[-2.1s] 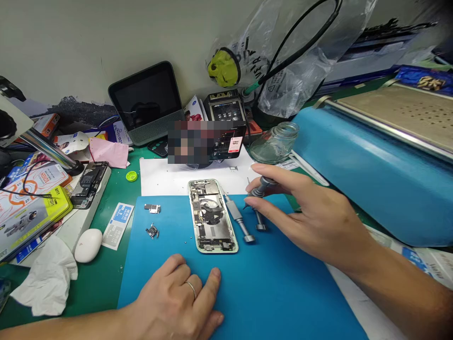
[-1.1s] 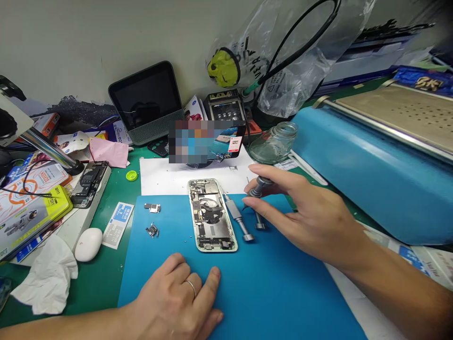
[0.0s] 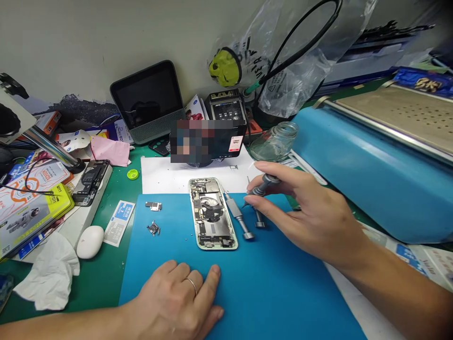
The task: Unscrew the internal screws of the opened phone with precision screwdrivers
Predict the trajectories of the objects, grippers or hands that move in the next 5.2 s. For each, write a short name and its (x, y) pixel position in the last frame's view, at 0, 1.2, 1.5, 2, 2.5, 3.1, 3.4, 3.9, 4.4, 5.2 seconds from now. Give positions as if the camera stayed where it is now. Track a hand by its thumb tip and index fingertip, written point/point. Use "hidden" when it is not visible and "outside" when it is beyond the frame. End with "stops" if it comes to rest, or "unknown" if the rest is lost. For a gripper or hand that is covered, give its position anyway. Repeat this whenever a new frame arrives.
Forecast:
gray precision screwdriver: (262, 187) (260, 194) (259, 200) (262, 212) (258, 201) (258, 195) (255, 197) (249, 200) (239, 199) (239, 198)
left hand: (225, 310)/(222, 270) (227, 309)/(218, 260) stops
right hand: (250, 196)/(250, 163) (245, 202)/(247, 176) (249, 202)/(244, 198) (253, 208)/(244, 208) (245, 210)/(248, 188) (251, 194)/(249, 200) (246, 197)/(239, 198) (244, 203)/(234, 205) (244, 207)/(234, 211) (244, 236)/(234, 233)

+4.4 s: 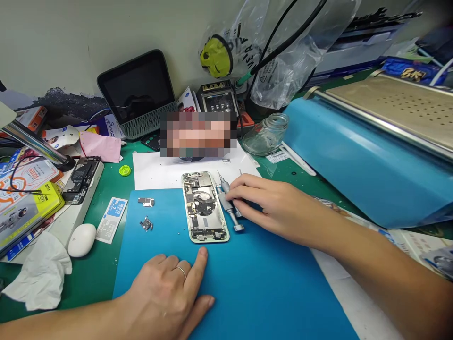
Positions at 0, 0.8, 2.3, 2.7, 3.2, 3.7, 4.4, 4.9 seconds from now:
gray precision screwdriver: (226, 204) (225, 206) (262, 196) (247, 187) (239, 190) (238, 190) (238, 190) (243, 204)
right hand: (234, 200)/(226, 204) (235, 228)/(225, 226) (279, 193)/(251, 191) (257, 180)/(234, 180) (233, 197)/(221, 173) (233, 198)/(221, 173) (235, 197)/(222, 168) (235, 213)/(245, 178)

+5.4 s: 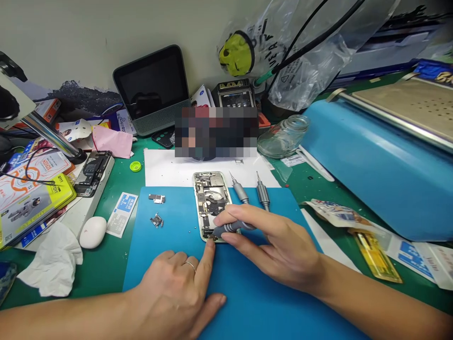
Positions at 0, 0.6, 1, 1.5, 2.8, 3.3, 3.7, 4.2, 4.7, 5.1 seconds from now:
gray precision screwdriver: (231, 228) (222, 228) (221, 229) (221, 227) (228, 215) (227, 217) (223, 226) (233, 215) (227, 218) (227, 218)
left hand: (227, 298)/(216, 245) (228, 298)/(216, 247) (228, 297)/(213, 258) (225, 296)/(211, 258) (228, 296)/(218, 245) (226, 296)/(218, 245) (227, 297)/(215, 248) (227, 297)/(218, 246) stops
right hand: (227, 232)/(222, 208) (220, 234)/(214, 211) (222, 230)/(210, 211) (214, 233)/(210, 208) (218, 224)/(219, 192) (219, 226)/(219, 195) (219, 233)/(214, 208) (224, 226)/(232, 190) (221, 226)/(220, 194) (220, 226)/(219, 195)

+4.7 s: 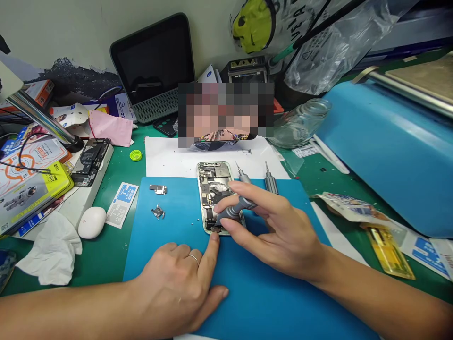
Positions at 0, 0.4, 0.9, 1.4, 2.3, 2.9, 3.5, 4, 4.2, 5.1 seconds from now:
gray precision screwdriver: (235, 210) (234, 210) (234, 210) (229, 220) (233, 217) (222, 220) (222, 218) (223, 218) (226, 217) (228, 215)
left hand: (229, 289)/(222, 238) (229, 288)/(221, 237) (229, 289)/(221, 239) (231, 290)/(220, 241) (231, 290)/(224, 243) (230, 289)/(227, 252) stops
right hand: (226, 218)/(231, 184) (225, 218)/(228, 185) (224, 219)/(227, 185) (225, 224)/(225, 194) (229, 227)/(231, 190) (220, 228)/(217, 208) (219, 227)/(211, 209) (219, 228)/(214, 205) (222, 228)/(217, 205) (224, 224)/(216, 210)

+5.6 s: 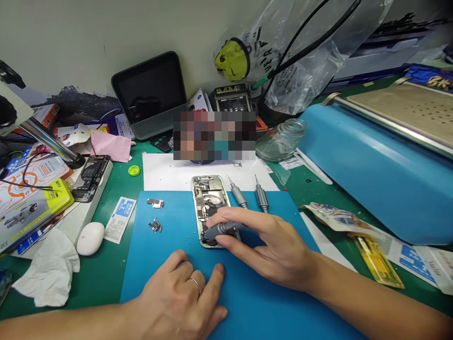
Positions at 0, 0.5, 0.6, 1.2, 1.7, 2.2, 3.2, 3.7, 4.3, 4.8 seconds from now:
gray precision screwdriver: (222, 229) (222, 228) (222, 228) (222, 228) (222, 228) (222, 228) (222, 229) (224, 229) (261, 193) (242, 195)
left hand: (229, 306)/(225, 265) (229, 307)/(227, 275) (231, 309)/(226, 277) (230, 311)/(227, 276) (231, 310)/(227, 275) (230, 308)/(226, 275) (229, 307)/(227, 276) (229, 306)/(220, 256) stops
right hand: (222, 237)/(217, 214) (223, 237)/(215, 211) (223, 237)/(215, 211) (225, 237)/(217, 213) (224, 237)/(217, 214) (223, 237)/(217, 215) (224, 238)/(214, 212) (223, 237)/(214, 212) (256, 194)/(243, 193) (253, 203)/(236, 205)

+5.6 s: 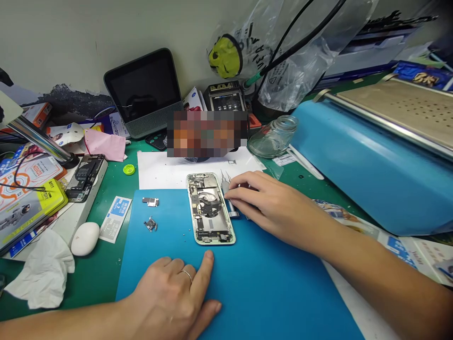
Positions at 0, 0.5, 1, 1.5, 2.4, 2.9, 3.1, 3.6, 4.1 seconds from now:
gray precision screwdriver: hidden hidden hidden hidden (236, 198) (238, 197) (245, 193) (248, 183) (254, 181)
right hand: (234, 199)/(225, 201) (235, 197)/(220, 192) (238, 194)/(219, 189) (242, 191)/(224, 193) (241, 196)/(229, 198) (243, 198)/(231, 198) (243, 196)/(234, 193) (244, 186)/(237, 180) (247, 185)/(241, 177)

